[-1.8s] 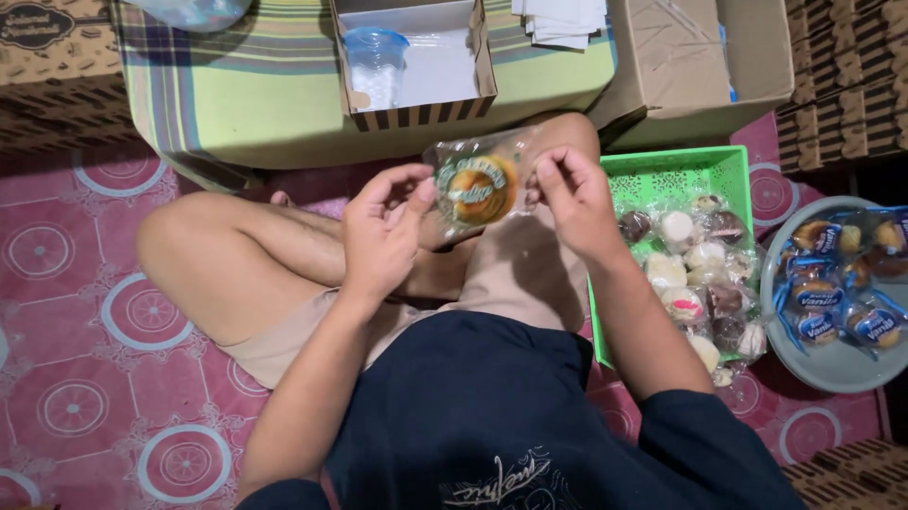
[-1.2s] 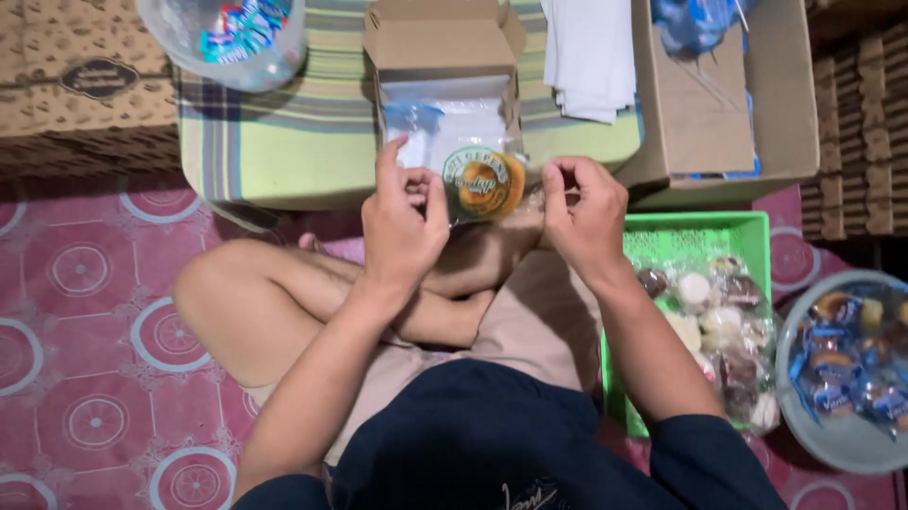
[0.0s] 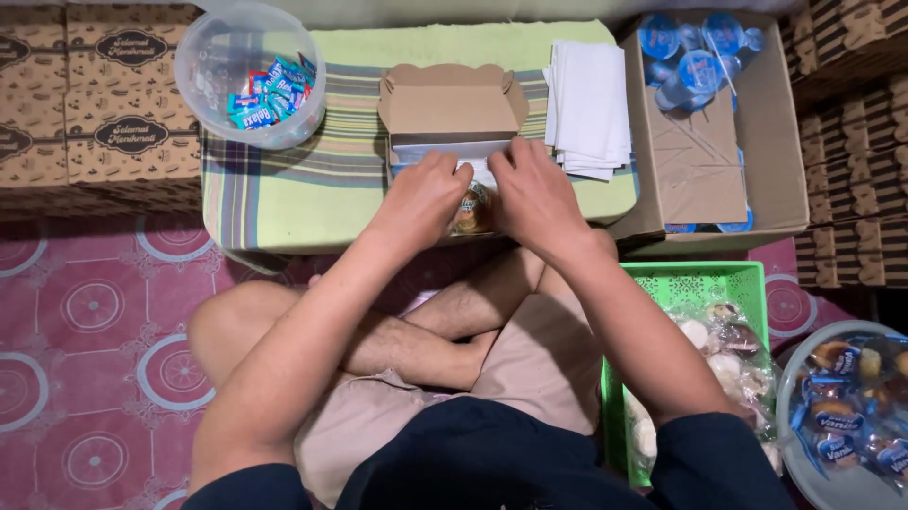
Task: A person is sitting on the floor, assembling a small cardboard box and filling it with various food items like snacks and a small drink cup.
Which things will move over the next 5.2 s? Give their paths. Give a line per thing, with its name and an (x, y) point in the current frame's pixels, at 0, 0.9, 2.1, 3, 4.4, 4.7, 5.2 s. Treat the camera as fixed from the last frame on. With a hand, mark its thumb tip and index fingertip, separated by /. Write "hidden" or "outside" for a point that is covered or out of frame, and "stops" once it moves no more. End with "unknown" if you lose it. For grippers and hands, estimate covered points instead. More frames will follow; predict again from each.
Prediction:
wrapped white cake with red topping: hidden hidden (743, 336) (483, 358) (456, 364) (454, 371) (448, 380)
left hand: (448, 198)/(455, 174) (385, 250)/(368, 216) (420, 408)/(413, 372) (453, 352)/(453, 342) (427, 369)/(429, 363) (425, 368)/(426, 363) (417, 371)/(413, 367)
right hand: (501, 192)/(502, 168) (642, 268)/(662, 243) (740, 346)/(758, 337) (507, 357)/(509, 344) (493, 360)/(494, 336) (478, 368)/(482, 361) (495, 379)/(491, 381)

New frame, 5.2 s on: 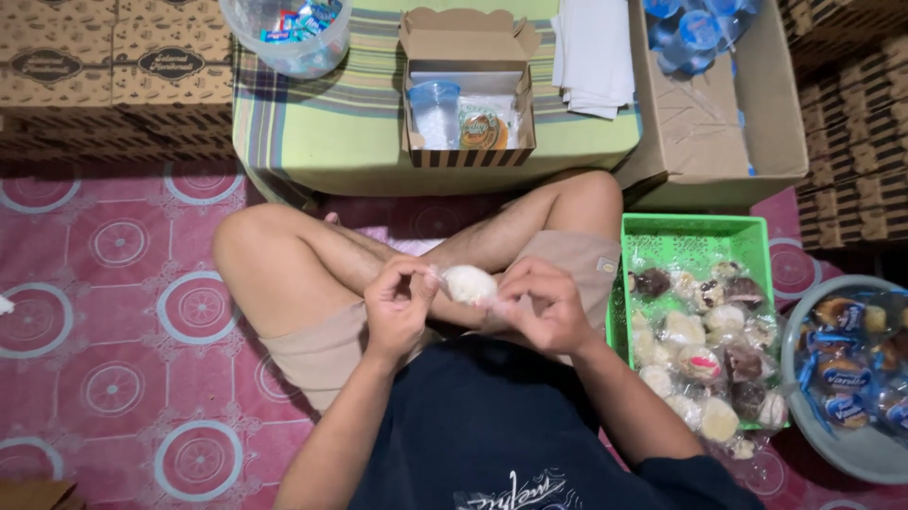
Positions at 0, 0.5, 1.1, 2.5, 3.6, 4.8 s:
wrapped white cake with red topping: (468, 285) (458, 282) (459, 294) (449, 279) (450, 271) (456, 280)
left hand: (439, 276)/(435, 274) (446, 283)/(441, 280) (450, 283)/(450, 279) (452, 286)/(444, 277) (410, 259)/(406, 256) (461, 273)/(454, 254)
right hand: (513, 286)/(508, 290) (495, 294)/(495, 262) (472, 280)/(477, 272) (462, 287)/(473, 256) (486, 255)/(495, 249) (473, 272)/(468, 259)

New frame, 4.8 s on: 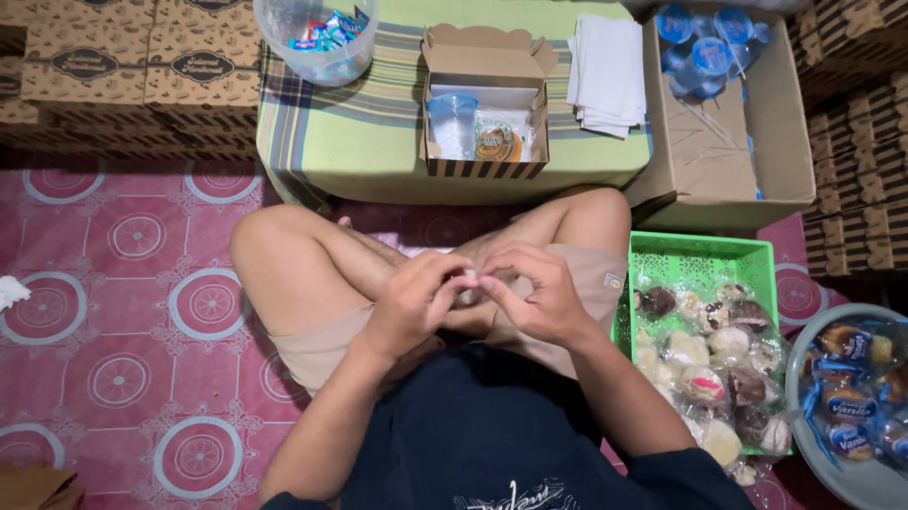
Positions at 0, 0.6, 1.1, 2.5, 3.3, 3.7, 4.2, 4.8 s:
left hand: (472, 279)/(467, 260) (441, 275)/(441, 274) (442, 273)/(431, 252) (420, 266)/(421, 265) (450, 274)/(453, 262) (431, 282)/(426, 275) (422, 272)/(421, 274) (423, 274)/(425, 272)
right hand: (484, 279)/(480, 266) (493, 282)/(500, 279) (500, 274)/(506, 271) (500, 265)/(505, 262) (465, 277)/(467, 272) (498, 260)/(495, 260) (498, 266)/(501, 265) (508, 263)/(509, 261)

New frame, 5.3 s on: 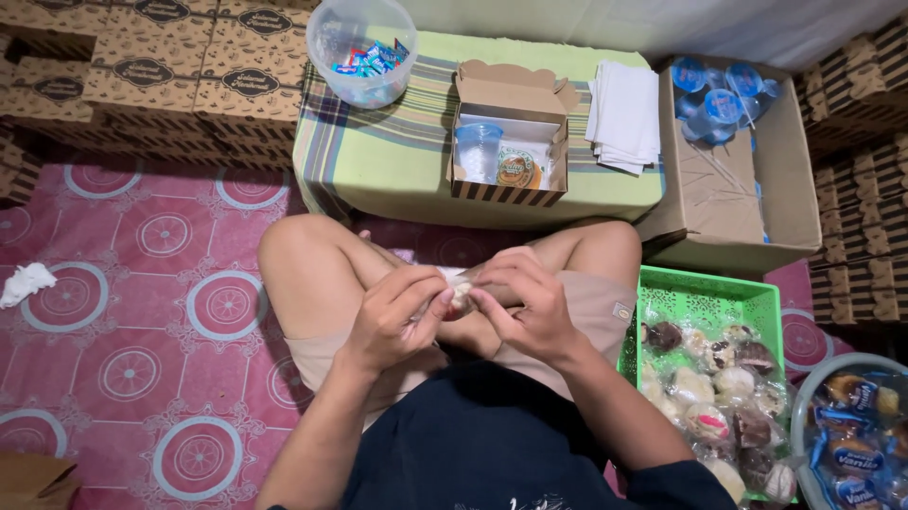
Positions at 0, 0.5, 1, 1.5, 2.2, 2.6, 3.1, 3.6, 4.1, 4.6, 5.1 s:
wrapped white cake with red topping: (460, 295) (464, 296) (463, 296) (462, 295) (494, 248) (525, 172) (520, 156) (534, 141) stops
left hand: (447, 289)/(447, 286) (423, 276)/(425, 277) (454, 285)/(449, 266) (464, 288)/(462, 263) (483, 262)/(474, 238) (503, 161)/(492, 150) (522, 164)/(494, 137) (533, 146)/(517, 125) (439, 92)/(446, 80) (352, 99)/(355, 82) (351, 54)/(353, 46)
right hand: (472, 290)/(476, 278) (474, 291)/(472, 273) (472, 296)/(472, 271) (470, 290)/(477, 289) (537, 226)/(533, 229) (568, 242)/(551, 224) (545, 247)/(552, 224) (533, 244)/(542, 224) (594, 222)/(607, 208) (605, 218)/(631, 198) (611, 215)/(643, 193)

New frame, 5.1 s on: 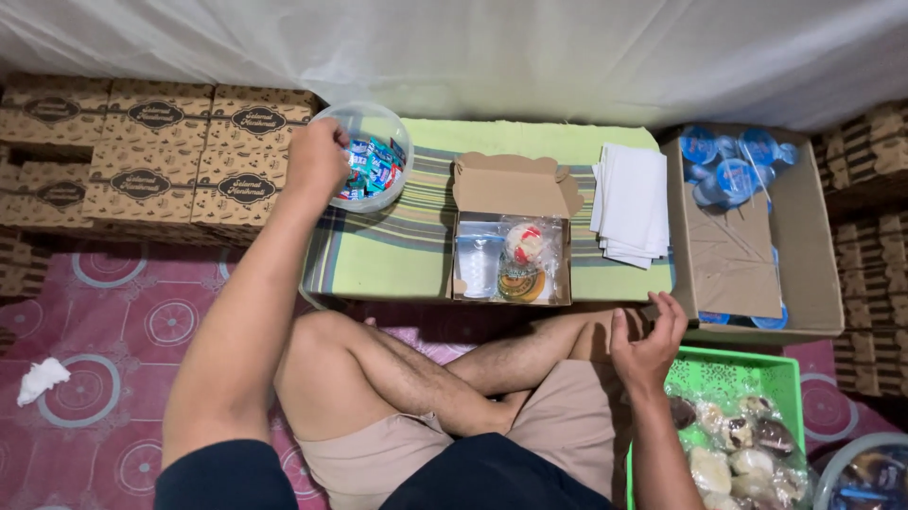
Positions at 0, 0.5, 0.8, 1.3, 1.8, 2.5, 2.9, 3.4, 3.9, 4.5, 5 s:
small blue wrapped candy: (345, 153) (464, 242) (530, 286) (520, 285) (520, 285) (520, 285) hidden hidden hidden hidden hidden
left hand: (344, 156)/(347, 148) (430, 239)/(440, 209) (520, 288)/(520, 260) (499, 260)/(492, 245) (456, 190)/(456, 197) (450, 225)/(458, 210) (462, 274)/(470, 222) (486, 312)/(435, 239) (457, 309)/(427, 287) (472, 277)/(448, 243) (460, 273)/(448, 245)
right hand: (615, 311)/(648, 293) (592, 325)/(626, 298) (543, 302)/(545, 280) (554, 281)/(554, 275) (577, 206)/(571, 206) (581, 227)/(582, 218) (588, 267)/(571, 234) (527, 299)/(557, 247) (477, 304)/(470, 290) (535, 295)/(551, 262) (547, 298)/(555, 268)

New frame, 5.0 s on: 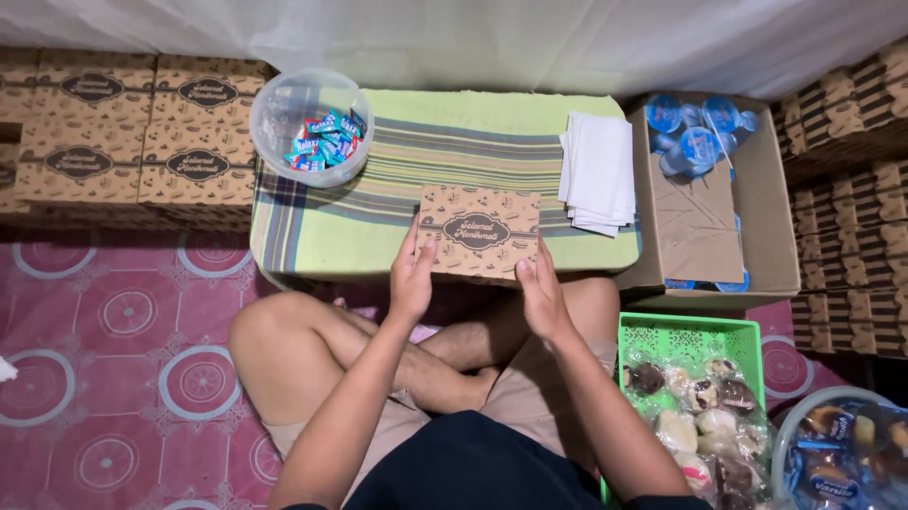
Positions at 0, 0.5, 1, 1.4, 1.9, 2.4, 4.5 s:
patterned cardboard snack box: (478, 232) (421, 277) outside outside outside outside hidden
left hand: (432, 242)/(420, 214) (374, 313)/(345, 281) outside outside outside outside unknown
right hand: (521, 263)/(529, 234) (480, 309)/(488, 270) (409, 379)/(404, 339) (427, 369)/(422, 338) (484, 371)/(487, 359) (463, 365)/(465, 351) outside

